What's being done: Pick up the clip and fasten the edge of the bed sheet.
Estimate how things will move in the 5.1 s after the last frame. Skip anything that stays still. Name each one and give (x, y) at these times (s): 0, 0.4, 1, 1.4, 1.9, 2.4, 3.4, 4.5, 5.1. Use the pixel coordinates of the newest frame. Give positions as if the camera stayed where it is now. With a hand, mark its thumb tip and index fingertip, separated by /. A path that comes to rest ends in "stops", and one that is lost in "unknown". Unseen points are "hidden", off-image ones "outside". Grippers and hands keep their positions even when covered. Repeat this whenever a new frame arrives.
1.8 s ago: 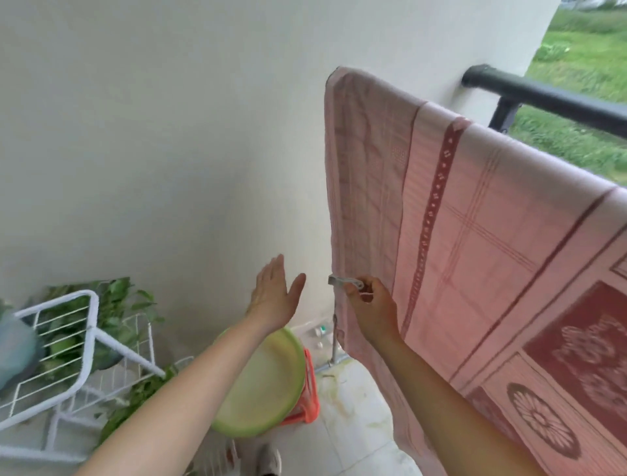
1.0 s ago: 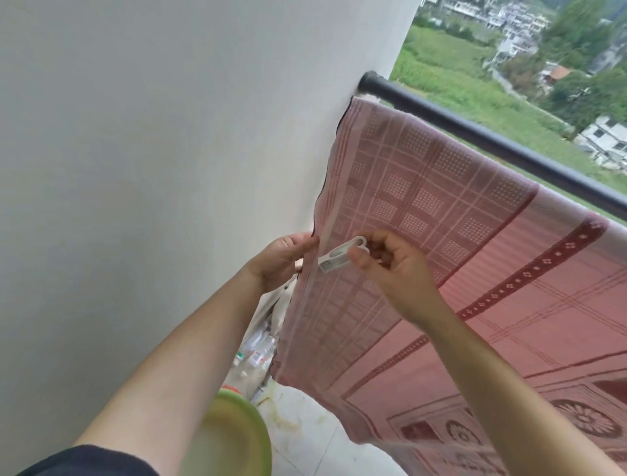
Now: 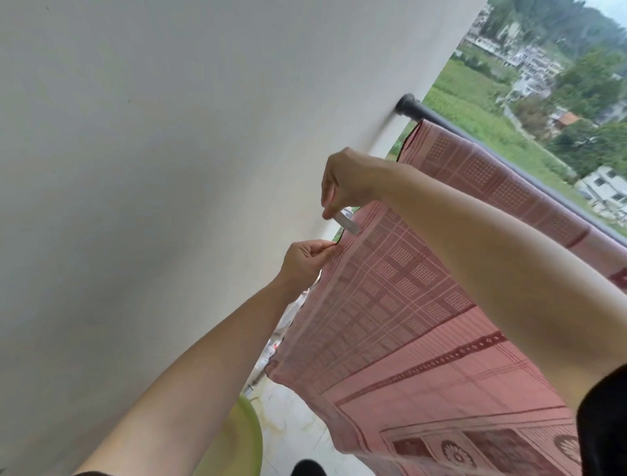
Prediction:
left hand: (339, 248)/(341, 245) (336, 249)/(339, 246) (347, 267)/(344, 248) outside/(624, 397) outside unknown
right hand: (323, 217)/(323, 206) (321, 217)/(324, 196) (414, 303)/(425, 270) outside unknown

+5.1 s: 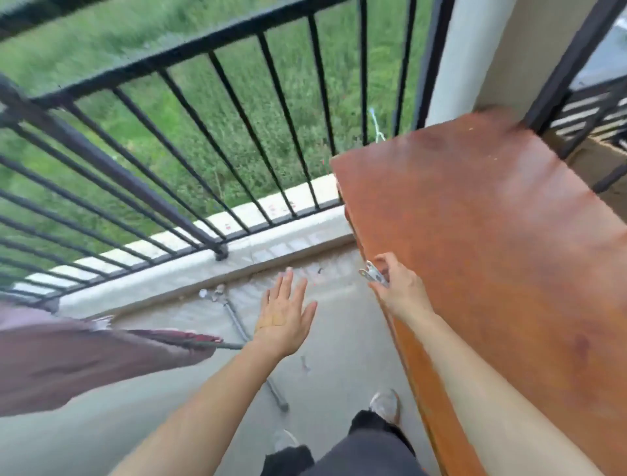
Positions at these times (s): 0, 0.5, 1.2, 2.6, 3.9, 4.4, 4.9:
gray plastic clip: (374, 274) outside outside outside outside outside outside
left hand: (312, 301)/(302, 279) outside outside outside outside outside outside
right hand: (369, 284)/(372, 264) outside outside outside outside outside outside

